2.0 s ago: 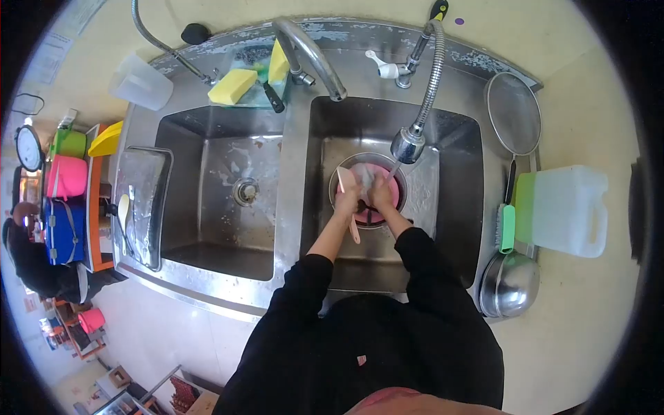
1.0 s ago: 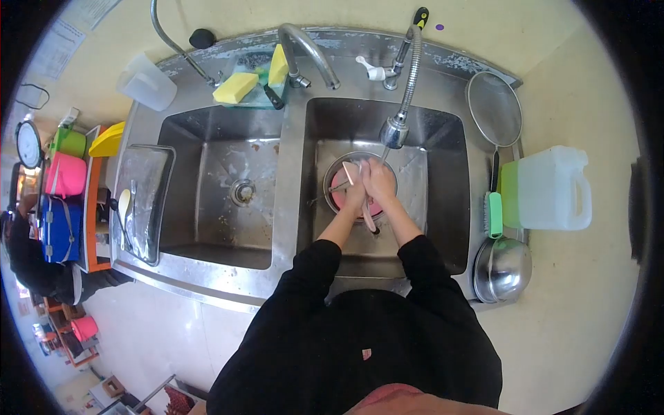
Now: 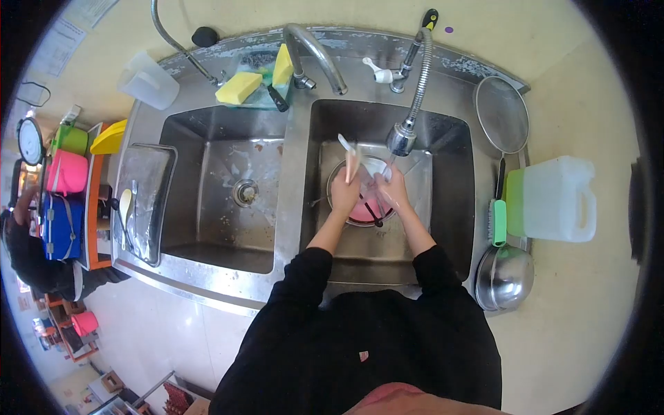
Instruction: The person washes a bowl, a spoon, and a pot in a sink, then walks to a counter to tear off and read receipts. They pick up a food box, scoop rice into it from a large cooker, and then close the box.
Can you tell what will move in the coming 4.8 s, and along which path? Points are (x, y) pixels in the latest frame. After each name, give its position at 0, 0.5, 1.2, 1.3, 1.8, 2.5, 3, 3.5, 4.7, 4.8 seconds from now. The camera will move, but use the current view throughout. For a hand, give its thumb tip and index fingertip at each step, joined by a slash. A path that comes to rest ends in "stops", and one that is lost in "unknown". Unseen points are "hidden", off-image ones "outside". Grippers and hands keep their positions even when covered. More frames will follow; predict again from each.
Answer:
pink and white rice paddles: (355, 167) (367, 189) (367, 197) (362, 196) (373, 196) (370, 192) (374, 189) (161, 241) (131, 262) (131, 262)
black ladle: (370, 212) (370, 212) (370, 212) (370, 212) (370, 212) (370, 212) (370, 212) (370, 212) (343, 207) (344, 224)
left hand: (358, 173)/(354, 171) (368, 178)/(372, 190) (379, 192)/(381, 201) (371, 201)/(373, 199) (382, 199)/(381, 202) (380, 206)/(378, 211) (380, 212)/(373, 208) (180, 254)/(173, 256) (237, 234)/(225, 227) (342, 217)/(326, 192)
right hand: (377, 175)/(380, 166) (378, 163)/(382, 159) (371, 159)/(376, 166) (365, 169)/(366, 171) (366, 169)/(377, 169) (375, 169)/(377, 164) (382, 162)/(382, 160) (369, 190)/(373, 190) (382, 200)/(382, 198) (377, 209)/(378, 206)

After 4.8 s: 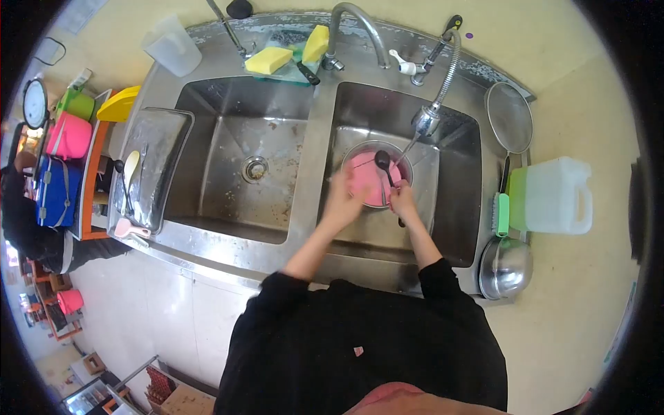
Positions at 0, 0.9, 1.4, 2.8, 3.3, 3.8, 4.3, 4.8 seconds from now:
black ladle: (389, 176) (381, 192) (377, 174) (358, 178) (380, 172) (380, 183) (305, 163) (110, 229)
pink plastic bowl: (372, 178) (372, 178) (372, 178) (369, 182) (365, 177) (365, 177) (367, 183) (357, 182)
left hand: (365, 188)/(350, 164) (386, 165)/(387, 177) (387, 162)/(387, 170) (362, 172)/(363, 181) (384, 172)/(390, 176) (391, 170)/(395, 180) (315, 169)/(319, 167) (118, 229)/(118, 233)
right hand: (392, 189)/(393, 187) (383, 163)/(378, 157) (391, 156)/(391, 154) (373, 173)/(377, 170) (391, 166)/(393, 159) (386, 149)/(382, 152) (365, 182)/(369, 167) (347, 185)/(354, 172)

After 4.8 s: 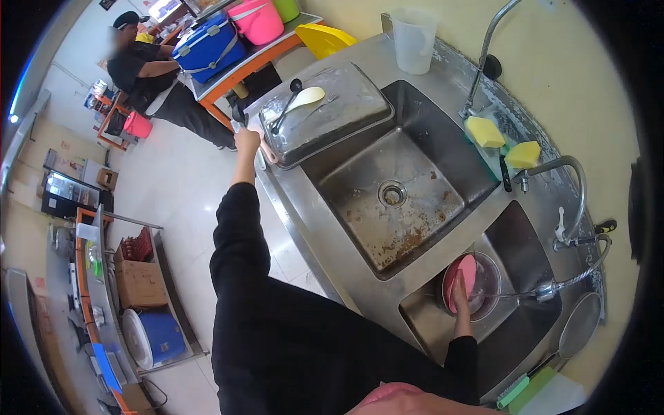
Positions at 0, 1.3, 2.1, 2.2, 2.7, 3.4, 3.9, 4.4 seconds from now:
black ladle: (241, 122) (273, 139) stops
pink plastic bowl: (460, 282) (496, 306) (496, 294) (496, 293) (496, 291) (486, 309) (515, 406) outside
clear plastic bowl: hidden hidden hidden hidden hidden hidden (485, 314) (466, 284)
left hand: (251, 131)/(246, 133) (489, 283)/(490, 291) (493, 256)/(489, 271) (494, 258)/(486, 268) (482, 256)/(480, 266) (493, 282)/(497, 289) (511, 291)/(502, 291) (463, 300)/(459, 291)
right hand: (450, 277)/(461, 270) (472, 316)/(481, 305) (482, 306)/(488, 298) (504, 304)/(504, 301) (493, 300)/(500, 288) (488, 302)/(500, 294) outside outside

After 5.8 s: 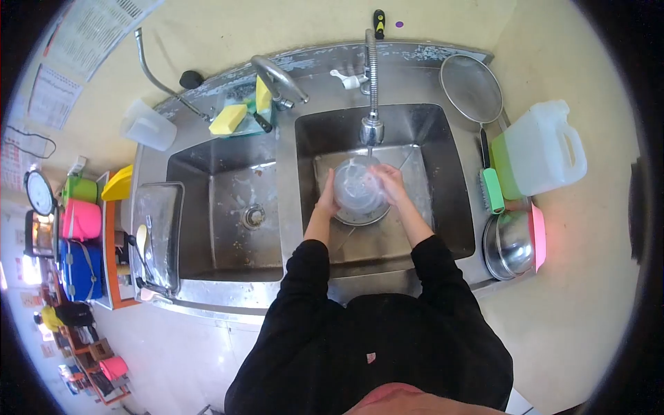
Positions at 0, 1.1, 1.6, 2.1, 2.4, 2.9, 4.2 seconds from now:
left hand: (329, 172)/(344, 174) (340, 180)/(351, 181) (334, 183)/(341, 180) (336, 176)/(350, 179) (337, 175)/(352, 173) (339, 168)/(348, 177) (338, 178)/(343, 173)
right hand: (371, 172)/(369, 165) (347, 197)/(347, 195) (363, 191)/(363, 179) (355, 191)/(348, 192) (344, 191)/(342, 188) (353, 169)/(358, 161) (350, 192)/(346, 180)

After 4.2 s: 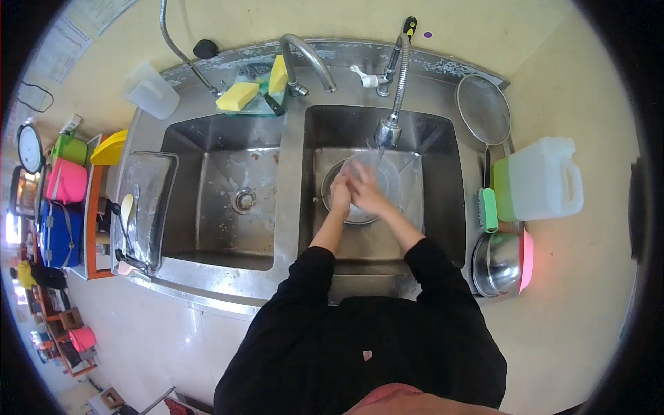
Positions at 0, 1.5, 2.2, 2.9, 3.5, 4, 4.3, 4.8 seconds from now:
clear plastic bowl: (370, 178) (114, 235) (120, 241) stops
long thin metal bar spoon: hidden hidden (356, 195) (380, 169) (383, 175) (334, 158) (341, 160) (285, 175)
left hand: (341, 174)/(346, 170) (102, 251)/(113, 258) (110, 246)/(119, 264) (341, 179)/(335, 172) (369, 157)/(376, 160) (277, 146)/(282, 142) (307, 148)/(317, 146) (273, 153)/(283, 167)
right hand: (353, 190)/(350, 178) (342, 194)/(351, 192) (332, 207)/(342, 204) (363, 175)/(361, 180) (387, 180)/(389, 187) (370, 165)/(375, 171) (363, 158)/(363, 164) (358, 224)/(360, 219)

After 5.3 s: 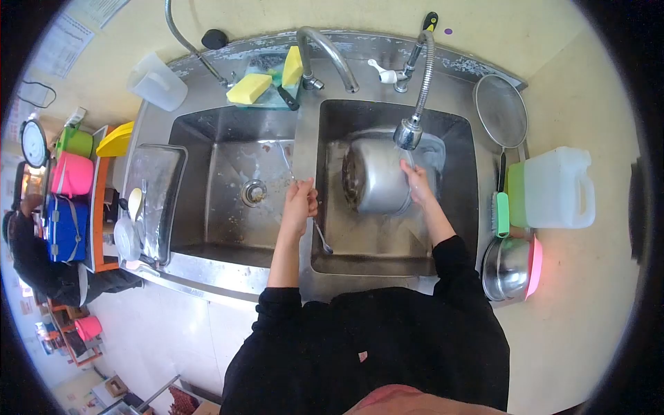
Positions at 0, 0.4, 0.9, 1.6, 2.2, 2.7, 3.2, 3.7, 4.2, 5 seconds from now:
long thin metal bar spoon: (304, 199) (333, 207) (349, 159) (336, 160) (352, 194) (360, 218) (348, 205) (348, 204) (350, 204) (355, 207)
aluminium pot: (380, 176) (400, 174) (394, 180) (374, 169) (402, 190) (404, 185) stops
left hand: (309, 178)/(306, 189) (343, 188)/(341, 194) (361, 162)/(358, 170) (341, 147)/(338, 158) (366, 179)/(361, 190) (370, 206)/(363, 202) (370, 210)/(359, 207) (368, 206)/(356, 203) stops
right hand: (402, 163)/(397, 165) (434, 186)/(424, 183) (426, 188)/(428, 175) (394, 187)/(378, 192) (398, 213)/(410, 210) (393, 225)/(401, 222) (371, 184)/(375, 175) (366, 201)/(364, 190) (376, 172)/(380, 164) (387, 187)/(393, 174)

